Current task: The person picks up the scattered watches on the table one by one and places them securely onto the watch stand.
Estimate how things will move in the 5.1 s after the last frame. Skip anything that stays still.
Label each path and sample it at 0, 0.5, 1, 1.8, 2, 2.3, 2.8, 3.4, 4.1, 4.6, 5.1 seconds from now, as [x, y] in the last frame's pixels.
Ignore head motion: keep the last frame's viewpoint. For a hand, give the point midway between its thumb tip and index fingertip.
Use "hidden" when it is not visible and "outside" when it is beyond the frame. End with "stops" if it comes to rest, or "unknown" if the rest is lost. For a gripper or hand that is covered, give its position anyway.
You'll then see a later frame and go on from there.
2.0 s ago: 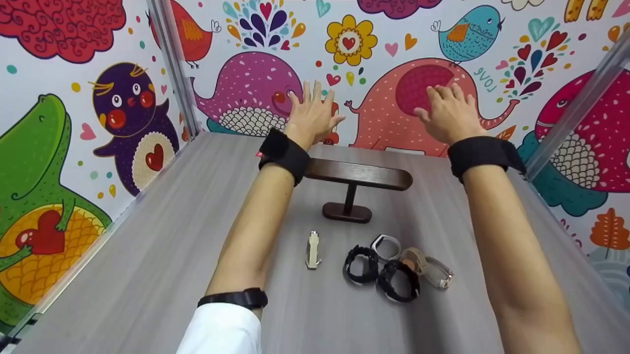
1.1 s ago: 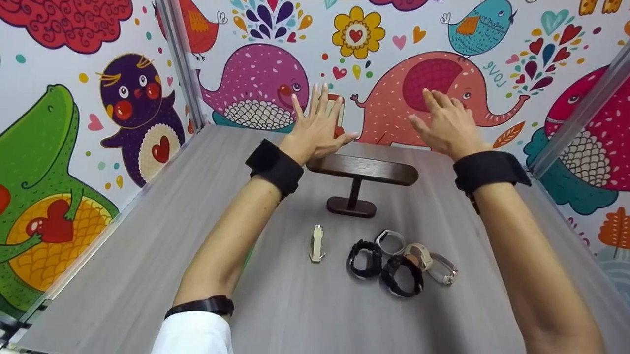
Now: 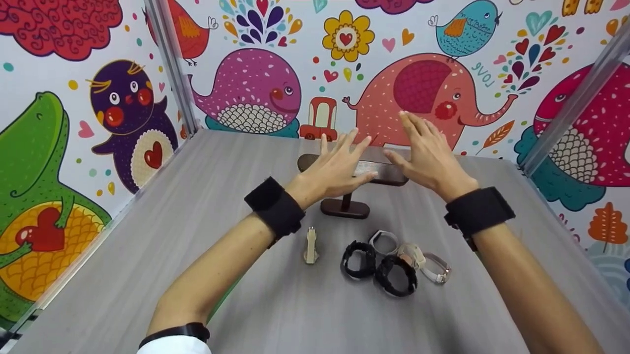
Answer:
white fitness band with narrow black screen: [383, 243] [383, 243] [383, 243] [383, 243] [383, 243] [380, 240] [376, 238] [370, 224] [364, 203] stops
left hand: [373, 160] [372, 176] [372, 198] [373, 228] [372, 232] [370, 236] [368, 240] [362, 227] [363, 212] stops
right hand: [393, 139] [384, 164] [377, 192] [379, 226] [378, 233] [378, 241] [378, 247] [372, 230] [365, 209] stops

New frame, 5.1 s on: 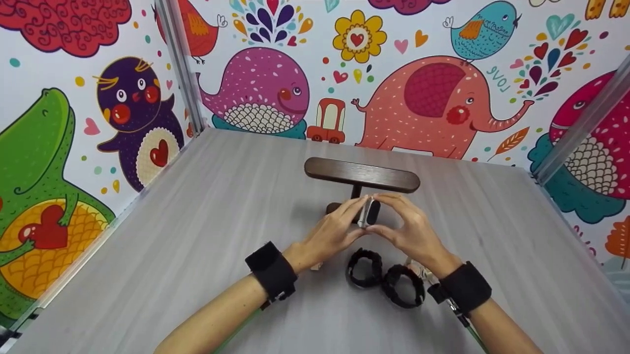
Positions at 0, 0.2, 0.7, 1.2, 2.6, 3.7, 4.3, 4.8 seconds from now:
white fitness band with narrow black screen: [369, 212] [369, 213] [366, 210] [362, 219] [415, 204] [415, 182] [409, 180] [393, 178]
left hand: [368, 219] [366, 220] [354, 210] [355, 208] [320, 171] stops
right hand: [371, 218] [374, 218] [379, 220] [366, 228] [411, 208] [410, 187] [403, 185] [386, 182]

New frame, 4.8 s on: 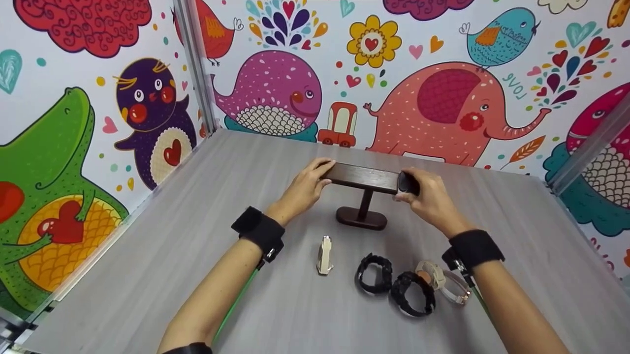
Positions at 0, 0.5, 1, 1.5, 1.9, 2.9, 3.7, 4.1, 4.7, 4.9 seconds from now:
white fitness band with narrow black screen: [406, 184] [388, 180] [379, 179] stops
black round-faced watch: [373, 274] [373, 274] [373, 274] [373, 274] [373, 274] [376, 273] [378, 262] [379, 250] [381, 241] [380, 242]
left hand: [334, 175] [334, 174] [334, 175] [356, 192] [380, 222] [380, 273] [378, 265] [377, 250] [381, 244] [381, 245]
right hand: [398, 188] [381, 185] [376, 183] [384, 188] [388, 210] [385, 276] [380, 265] [379, 252] [378, 247] [376, 247]

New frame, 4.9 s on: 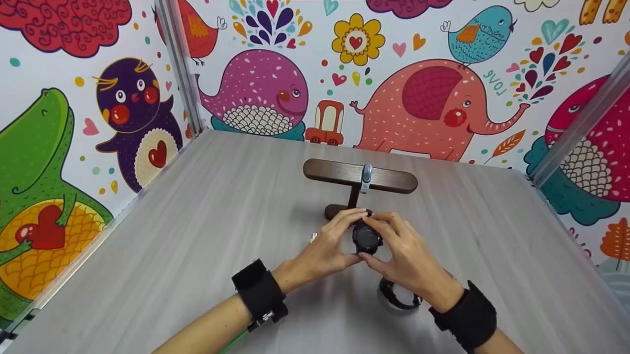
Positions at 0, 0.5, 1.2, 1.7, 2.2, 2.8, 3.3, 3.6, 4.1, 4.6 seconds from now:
black round-faced watch: [367, 237] [357, 226] [305, 190] [296, 170] [305, 166] [311, 167] [317, 169] [318, 169] [320, 168] [331, 170]
left hand: [368, 240] [358, 229] [306, 193] [298, 176] [307, 172] [313, 173] [320, 176] [320, 175] [324, 173] [334, 177]
right hand: [364, 242] [364, 233] [411, 192] [405, 189] stops

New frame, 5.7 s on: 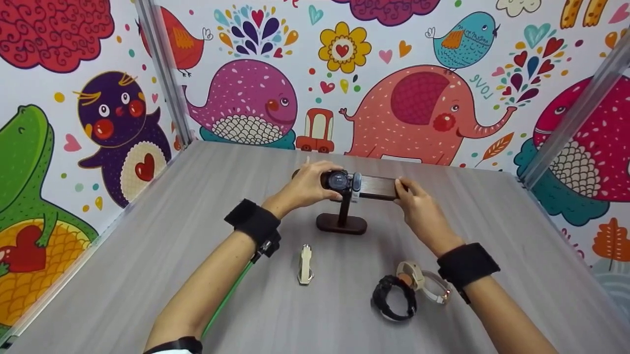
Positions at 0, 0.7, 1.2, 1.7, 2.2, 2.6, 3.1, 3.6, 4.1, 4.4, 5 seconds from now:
chunky black sports watch: [394, 297] [394, 297] [394, 297] [394, 297] [390, 296] [389, 297] [387, 269] [412, 224] [420, 202] [412, 194] [401, 191]
left hand: [343, 188] [358, 194] [369, 238] [380, 278] [379, 296] [379, 303] [354, 249] [309, 198] [306, 184] [310, 184] [311, 183]
right hand: [394, 193] [394, 199] [385, 244] [378, 280] [383, 296] [383, 300] [384, 269] [412, 224] [421, 206] [413, 198] [402, 194]

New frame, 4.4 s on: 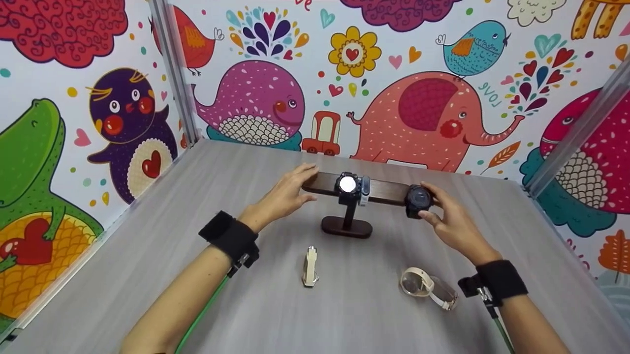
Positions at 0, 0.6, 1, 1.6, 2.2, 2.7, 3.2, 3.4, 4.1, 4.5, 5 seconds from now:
chunky black sports watch: [419, 200] [408, 196] [402, 194] [383, 192] stops
cream-strap watch with rose-gold case: [416, 282] [416, 282] [416, 282] [416, 282] [416, 282] [416, 282] [416, 282] [416, 282] [412, 283] [410, 283] [410, 258]
left hand: [318, 186] [319, 185] [319, 186] [319, 186] [318, 185] [328, 186] [388, 226] [402, 245] [397, 278] [396, 279] [408, 264]
right hand: [420, 203] [409, 199] [403, 198] [385, 195] [382, 194] [394, 193] [414, 220] [417, 234] [408, 277] [410, 278] [417, 247]

